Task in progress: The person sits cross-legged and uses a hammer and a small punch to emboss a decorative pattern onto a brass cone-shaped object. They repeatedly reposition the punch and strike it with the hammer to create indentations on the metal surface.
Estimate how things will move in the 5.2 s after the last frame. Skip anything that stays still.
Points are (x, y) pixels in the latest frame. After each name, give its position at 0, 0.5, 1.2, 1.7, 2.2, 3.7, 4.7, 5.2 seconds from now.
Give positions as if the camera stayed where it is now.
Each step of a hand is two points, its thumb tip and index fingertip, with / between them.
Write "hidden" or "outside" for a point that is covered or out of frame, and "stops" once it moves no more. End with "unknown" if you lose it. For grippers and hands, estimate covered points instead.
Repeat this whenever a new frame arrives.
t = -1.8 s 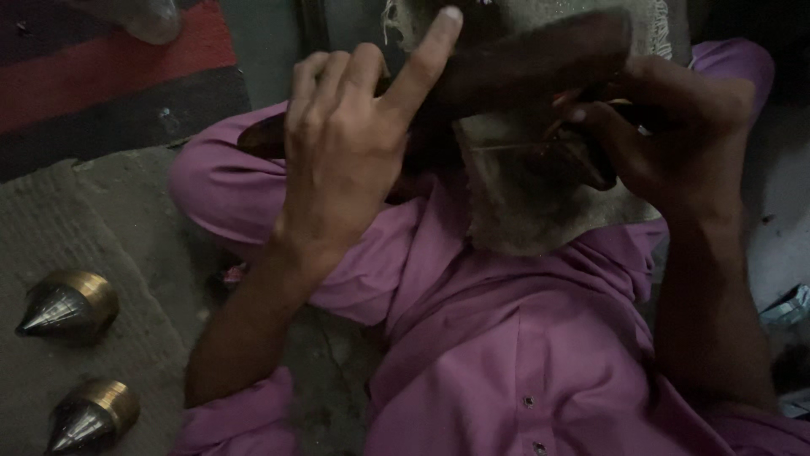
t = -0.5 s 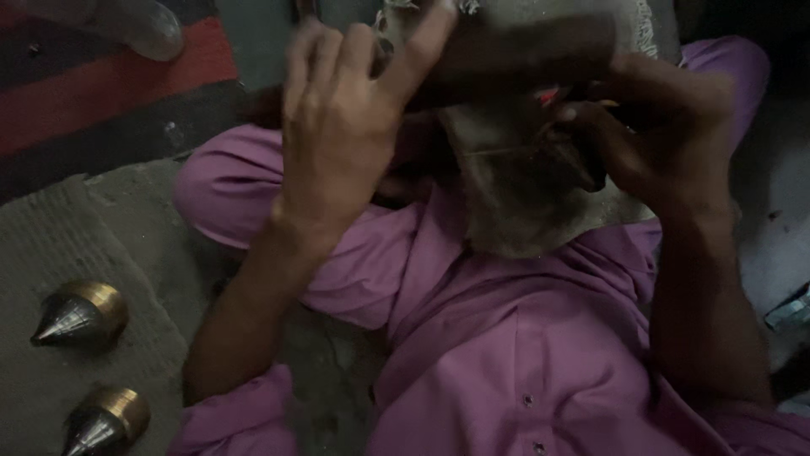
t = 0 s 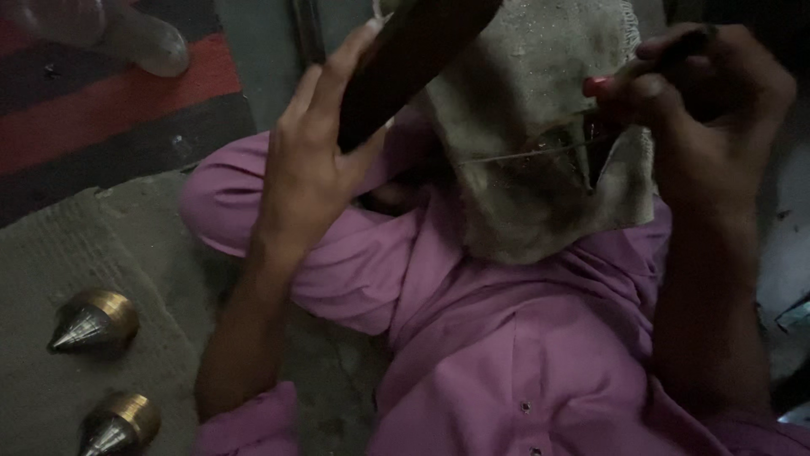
dark wooden mallet stick: (392, 70) (390, 63) (425, 24) outside outside outside outside outside
small dark metal punch: (658, 61) (673, 44) (650, 55) (643, 57) (646, 53) (650, 41) stops
left hand: (389, 119)/(363, 36) (394, 132)/(367, 53) (401, 92)/outside (445, 49)/outside (464, 29)/outside outside outside outside
right hand: (632, 74)/(636, 63) (666, 52)/(670, 40) (632, 61)/(645, 38) (630, 63)/(645, 29) (624, 60)/(643, 24) (633, 50)/(643, 19) (642, 51)/(649, 8) (641, 53)/(643, 13)

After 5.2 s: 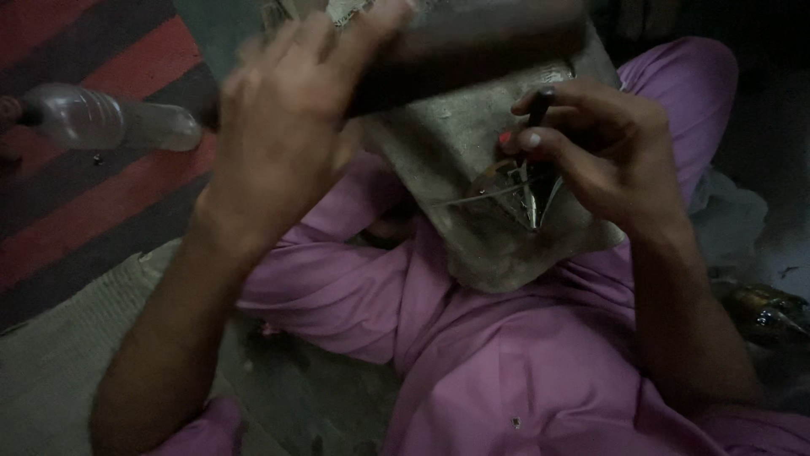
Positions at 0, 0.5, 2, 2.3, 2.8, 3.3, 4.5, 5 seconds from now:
dark wooden mallet stick: (399, 66) (397, 41) (380, 218) (386, 218) (387, 216) (380, 240) (395, 241) (395, 241)
small dark metal punch: (534, 123) (533, 122) (715, 63) (714, 75) hidden hidden (652, 124) (639, 124)
brass-rimmed metal cone: (521, 193) (521, 193) (521, 193) (521, 193) (521, 193) (521, 193) (548, 183) (533, 182)
left hand: (369, 103)/(390, 3) (363, 87)/(390, 5) (392, 251)/(369, 195) (415, 241)/(374, 176) (411, 234)/(366, 179) (407, 232)/(364, 190) (568, 233)/(572, 152) (576, 217)/(496, 159)
right hand: (526, 136)/(521, 105) (528, 135)/(522, 106) (698, 70)/(698, 67) (696, 79)/(696, 83) (618, 287)/(596, 262) (622, 290)/(584, 271) (647, 141)/(631, 111) (654, 123)/(639, 106)

